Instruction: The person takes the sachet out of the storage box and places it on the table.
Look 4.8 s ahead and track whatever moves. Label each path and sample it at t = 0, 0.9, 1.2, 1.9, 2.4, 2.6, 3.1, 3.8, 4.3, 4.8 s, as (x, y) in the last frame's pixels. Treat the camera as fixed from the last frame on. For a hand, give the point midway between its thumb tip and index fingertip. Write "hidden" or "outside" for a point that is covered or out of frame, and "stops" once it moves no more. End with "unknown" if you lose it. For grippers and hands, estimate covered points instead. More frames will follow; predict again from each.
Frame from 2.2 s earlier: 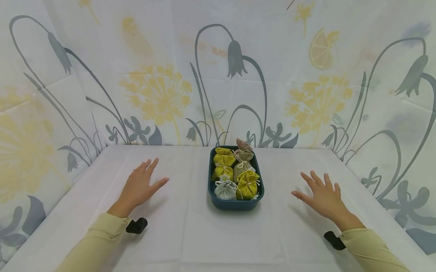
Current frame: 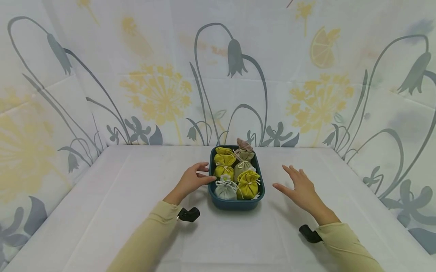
yellow drawstring sachet: (248, 187) (248, 187) (248, 187) (248, 187) (248, 187) (248, 187) (247, 186) (248, 187) (248, 184) (249, 176)

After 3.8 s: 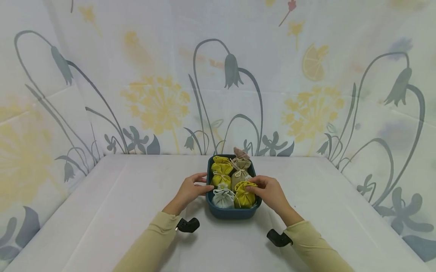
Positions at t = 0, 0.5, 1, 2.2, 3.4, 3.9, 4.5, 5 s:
yellow drawstring sachet: (245, 195) (245, 191) (245, 183) (262, 169) (266, 164) (265, 167) stops
right hand: (247, 185) (249, 180) (252, 171) (273, 153) (275, 153) (274, 156) (276, 158) (280, 160)

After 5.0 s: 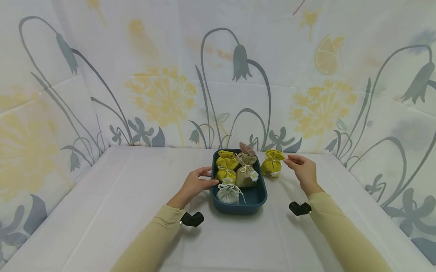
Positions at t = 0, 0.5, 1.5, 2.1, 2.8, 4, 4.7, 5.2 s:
olive-beige drawstring sachet: (247, 175) (247, 175) (247, 175) (247, 175) (247, 175) (247, 174) (249, 168) (252, 159)
right hand: (287, 157) (287, 158) (272, 157) (260, 157) (252, 157) (253, 157) (257, 150) (261, 144)

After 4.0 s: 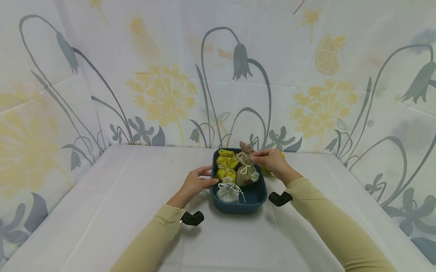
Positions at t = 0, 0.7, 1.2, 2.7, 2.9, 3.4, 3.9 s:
olive-beige drawstring sachet: (247, 173) (248, 167) (252, 159) (284, 161) (287, 161) (293, 163) (294, 166)
right hand: (253, 157) (257, 149) (261, 143) (294, 145) (297, 146) (302, 148) (303, 152)

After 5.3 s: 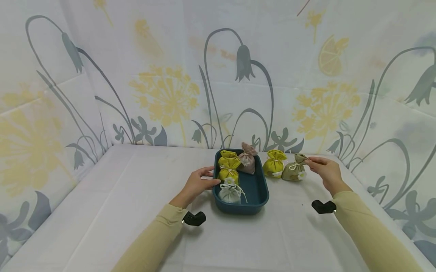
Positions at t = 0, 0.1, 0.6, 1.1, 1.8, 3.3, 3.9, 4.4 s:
right hand: (306, 159) (306, 159) (307, 161) (299, 160) (286, 158) (259, 146) (253, 148) (248, 151)

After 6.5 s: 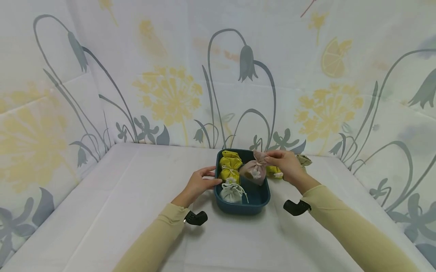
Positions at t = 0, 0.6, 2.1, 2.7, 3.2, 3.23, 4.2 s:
dusty pink drawstring sachet: (254, 170) (260, 170) (300, 181) stops
right hand: (266, 157) (276, 156) (310, 169) (308, 170) (313, 168) (314, 168) (305, 158)

